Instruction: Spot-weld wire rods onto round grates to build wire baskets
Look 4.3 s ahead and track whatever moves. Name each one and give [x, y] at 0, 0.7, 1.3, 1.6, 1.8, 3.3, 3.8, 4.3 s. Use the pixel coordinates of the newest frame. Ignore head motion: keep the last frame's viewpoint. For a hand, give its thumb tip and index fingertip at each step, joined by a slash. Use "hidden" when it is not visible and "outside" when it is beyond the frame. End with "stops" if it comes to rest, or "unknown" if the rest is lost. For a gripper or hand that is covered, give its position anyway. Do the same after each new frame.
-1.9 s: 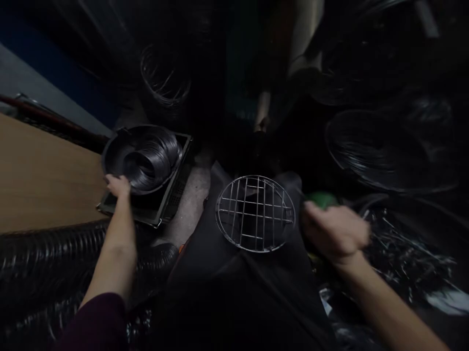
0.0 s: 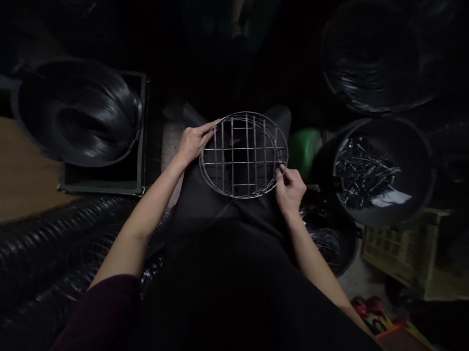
round wire grate basket: [243, 155] [248, 147] [240, 152] [241, 152] [241, 148] [195, 155] [215, 147] [232, 141]
left hand: [216, 130]/[220, 122] [216, 128]/[219, 120] [218, 128]/[219, 116] [222, 127]/[225, 117] [220, 128]/[223, 117] [241, 113]/[255, 93] unknown
right hand: [280, 168]/[276, 162] [249, 190]/[271, 171] [280, 163]/[283, 149] [278, 162]/[279, 149] [277, 164]/[277, 154] [368, 139]/[365, 140] [397, 147]/[391, 145] [367, 133]/[368, 147]

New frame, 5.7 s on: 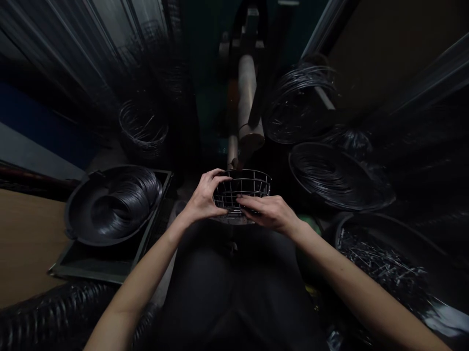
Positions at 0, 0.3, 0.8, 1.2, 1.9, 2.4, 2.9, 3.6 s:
round wire grate basket: [241, 193] [240, 187] [237, 187] [234, 182] [233, 173] [231, 200] [241, 197] [240, 195]
left hand: [225, 207]/[230, 178] [226, 200]/[229, 173] [226, 198]/[227, 168] [230, 190]/[223, 150] [213, 189]/[194, 159] [223, 213]/[217, 185] [231, 209]/[231, 184] [231, 208]/[230, 182]
right hand: [243, 207]/[235, 200] [244, 201]/[234, 194] [243, 197]/[234, 190] [251, 180]/[255, 182] [290, 226]/[281, 233] [243, 223]/[242, 220] [245, 207]/[237, 195] [247, 206]/[237, 197]

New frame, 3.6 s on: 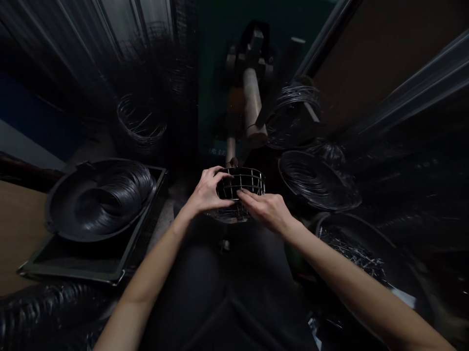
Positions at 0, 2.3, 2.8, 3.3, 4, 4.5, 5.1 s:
round wire grate basket: [239, 192] hidden [226, 161] [233, 183] [238, 199] [237, 193] [236, 193]
right hand: [246, 202]/[237, 194] [345, 247]/[343, 249] [333, 244]/[334, 242] [340, 237]/[350, 247] [241, 214]/[239, 203] [244, 207]/[239, 197] [242, 206]/[238, 196]

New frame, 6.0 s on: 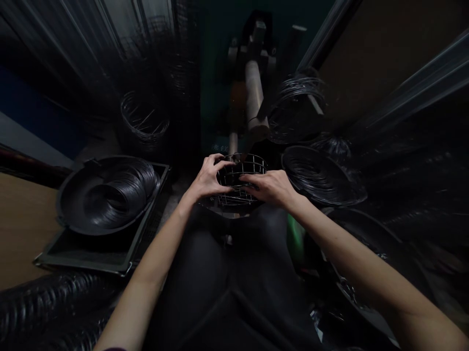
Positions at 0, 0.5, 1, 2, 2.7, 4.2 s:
round wire grate basket: [238, 179] [235, 181] [233, 167] [224, 180] [239, 192] [233, 174]
left hand: [231, 189]/[233, 165] [231, 184]/[231, 161] [232, 168]/[228, 140] [211, 194]/[198, 161] [222, 203]/[232, 181] [226, 179]/[230, 156]
right hand: [244, 185]/[240, 178] [248, 179]/[247, 175] [247, 162]/[249, 161] [264, 220]/[262, 205] [246, 203]/[237, 193] [249, 171]/[248, 171]

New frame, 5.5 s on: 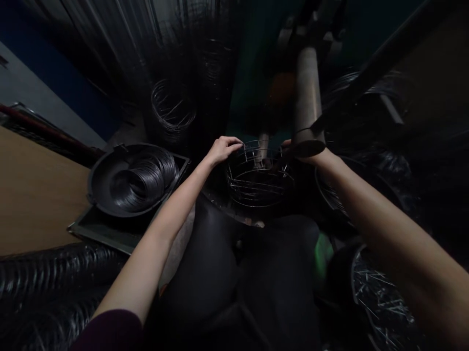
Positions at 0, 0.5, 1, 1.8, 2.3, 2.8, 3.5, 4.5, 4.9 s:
round wire grate basket: [258, 174] [259, 176] [259, 167] [273, 228] [375, 200] [394, 216] [383, 209] stops
shallow round wire grate frame: hidden hidden hidden [264, 274] [277, 261] [285, 259] [262, 247] [270, 249] [269, 236]
short wire rod: hidden hidden hidden hidden hidden hidden hidden [264, 252] [264, 227]
left hand: [240, 146]/[242, 147] [241, 147]/[242, 148] [245, 181]/[240, 144] [228, 267]/[257, 264] [246, 267]/[281, 263] [244, 246]/[242, 209] [242, 255]/[248, 226] [250, 248]/[251, 222] [249, 239]/[249, 212]

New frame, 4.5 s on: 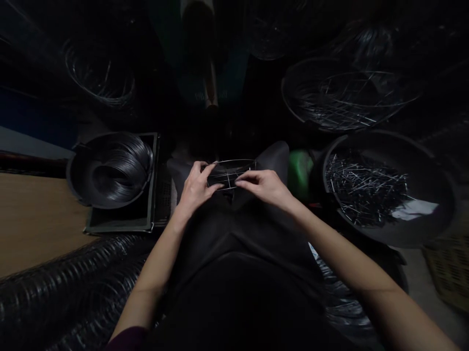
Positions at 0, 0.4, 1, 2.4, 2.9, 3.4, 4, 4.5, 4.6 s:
shallow round wire grate frame: [232, 175] [226, 165] [220, 153] [216, 148] [220, 137] [216, 129] [214, 129] stops
short wire rod: [229, 180] [224, 160] [218, 147] [213, 139] [217, 129] [213, 118] [212, 114] [212, 110] [215, 116]
left hand: [222, 184]/[216, 162] [217, 176]/[210, 154] [210, 162]/[205, 142] [199, 159]/[202, 137] [202, 151]/[205, 128] [201, 143]/[203, 120] [200, 139]/[201, 117] [200, 140]/[200, 114] [200, 138]/[200, 112]
right hand: [236, 183]/[235, 183] [226, 179]/[219, 169] [225, 162]/[216, 157] [219, 156]/[211, 150] [224, 147]/[214, 141] [221, 135]/[212, 130] [218, 131]/[211, 126] [218, 126]/[215, 120] [220, 121]/[225, 121]

